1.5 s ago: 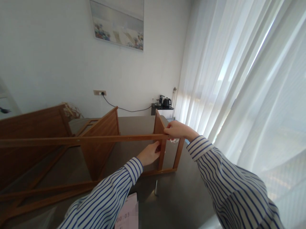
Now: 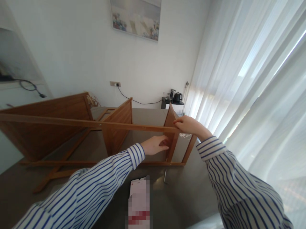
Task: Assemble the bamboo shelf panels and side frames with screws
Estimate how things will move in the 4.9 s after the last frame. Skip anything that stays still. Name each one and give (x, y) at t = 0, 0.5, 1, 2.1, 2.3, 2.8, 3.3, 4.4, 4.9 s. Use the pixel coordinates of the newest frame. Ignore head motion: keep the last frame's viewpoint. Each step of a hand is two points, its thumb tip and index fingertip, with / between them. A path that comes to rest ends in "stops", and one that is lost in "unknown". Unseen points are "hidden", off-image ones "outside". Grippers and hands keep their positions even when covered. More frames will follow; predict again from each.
small bamboo shelf panel: (171, 132) (170, 135) (170, 135) (170, 132) (170, 131) (171, 125) (172, 119) (172, 134) (172, 133)
small dark screw: hidden hidden (112, 190) (167, 143) (172, 143) (183, 134) (182, 130) hidden hidden
left hand: (168, 148)/(169, 143) (112, 187)/(114, 188) (111, 189)/(112, 193) (165, 144)/(168, 144) (171, 145)/(173, 143) (182, 136)/(186, 137) (181, 133)/(181, 133) (171, 122)/(170, 121) unknown

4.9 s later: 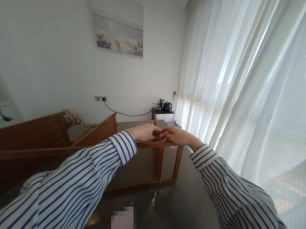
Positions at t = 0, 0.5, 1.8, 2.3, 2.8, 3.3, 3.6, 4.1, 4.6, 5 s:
right hand: (166, 136)/(160, 135) (172, 151)/(168, 149) (168, 146)/(166, 145) (165, 149)/(163, 146) (165, 149)/(162, 147) (167, 147)/(164, 147) (167, 146)/(165, 146) (166, 147)/(165, 145) (170, 160)/(169, 159) (156, 210)/(158, 207)

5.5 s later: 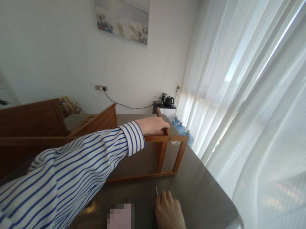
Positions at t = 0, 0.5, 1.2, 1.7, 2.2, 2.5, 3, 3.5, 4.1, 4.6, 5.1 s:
silver hex key: (157, 193) (178, 172) (178, 146) (177, 145) (176, 145) (173, 144) (173, 143) stops
right hand: (164, 205)/(159, 204) (180, 179)/(178, 181) (181, 156)/(178, 154) (180, 156)/(177, 154) (178, 156)/(175, 154) (174, 153)/(172, 150) (172, 154)/(170, 146) (174, 152)/(171, 149) (178, 154)/(175, 147) (175, 155)/(172, 146) (172, 156)/(168, 147)

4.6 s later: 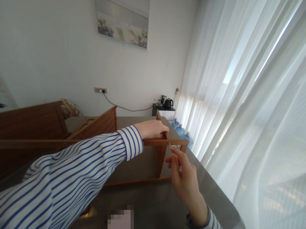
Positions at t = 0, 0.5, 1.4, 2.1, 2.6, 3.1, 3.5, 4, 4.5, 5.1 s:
right hand: (175, 160)/(171, 151) (171, 161)/(167, 152) (175, 158)/(171, 153) (171, 158)/(167, 150) (173, 157)/(171, 150) (173, 158)/(170, 153) (174, 155)/(171, 150) (169, 163)/(165, 151) (176, 153)/(173, 147) (173, 155)/(171, 148)

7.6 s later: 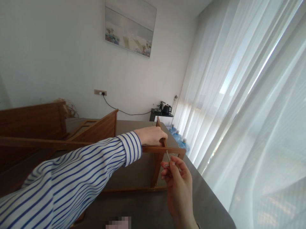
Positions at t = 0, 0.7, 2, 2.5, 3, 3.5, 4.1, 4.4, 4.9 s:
bamboo side frame with two attached shelves: (66, 144) (66, 144) (66, 144) (66, 144) (72, 143) (75, 143) (78, 144) (76, 144) (68, 146)
small bamboo shelf panel: (159, 155) (158, 156) (158, 154) (157, 154) (157, 153) (157, 158) (159, 159) (159, 158) (158, 163)
silver hex key: (169, 157) (167, 156) (178, 159) (165, 160) (162, 153) hidden hidden hidden hidden
left hand: (163, 145)/(162, 144) (162, 145)/(162, 146) (161, 143)/(162, 142) (161, 142)/(162, 142) (163, 137)/(165, 141) (164, 157)/(165, 148) (165, 156)/(165, 149) (165, 156)/(166, 149) (163, 159)/(165, 151)
right hand: (172, 162)/(171, 160) (169, 165)/(164, 165) (182, 162)/(178, 163) (167, 163)/(164, 160) (163, 158)/(159, 154) (163, 160)/(159, 157) (163, 162)/(159, 157) (166, 167)/(163, 160) (172, 178)/(172, 176)

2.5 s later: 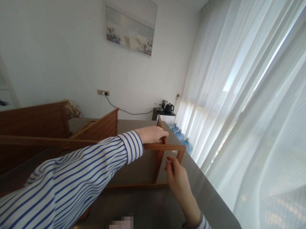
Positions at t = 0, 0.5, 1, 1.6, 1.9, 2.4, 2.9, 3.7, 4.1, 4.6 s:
bamboo side frame with two attached shelves: (69, 143) (74, 141) (77, 142) (80, 142) (78, 143) (69, 145) (55, 153) (34, 160) (47, 154) (46, 155)
small bamboo shelf panel: (159, 153) (159, 152) (159, 157) (161, 158) (161, 157) (161, 162) (162, 169) (160, 174) (162, 160) (161, 160)
silver hex key: (167, 159) (164, 152) hidden hidden hidden hidden hidden hidden hidden hidden
left hand: (163, 141)/(164, 141) (165, 136)/(167, 140) (167, 156)/(168, 147) (168, 155)/(168, 148) (167, 155)/(168, 148) (165, 159)/(167, 151) (167, 166)/(169, 156) (168, 168)/(168, 159) (147, 188)/(148, 187) (151, 188)/(151, 184)
right hand: (169, 162)/(167, 159) (165, 157)/(162, 153) (165, 159)/(162, 157) (165, 161)/(161, 156) (169, 166)/(165, 159) (175, 177)/(175, 175) (178, 185)/(178, 186) unknown

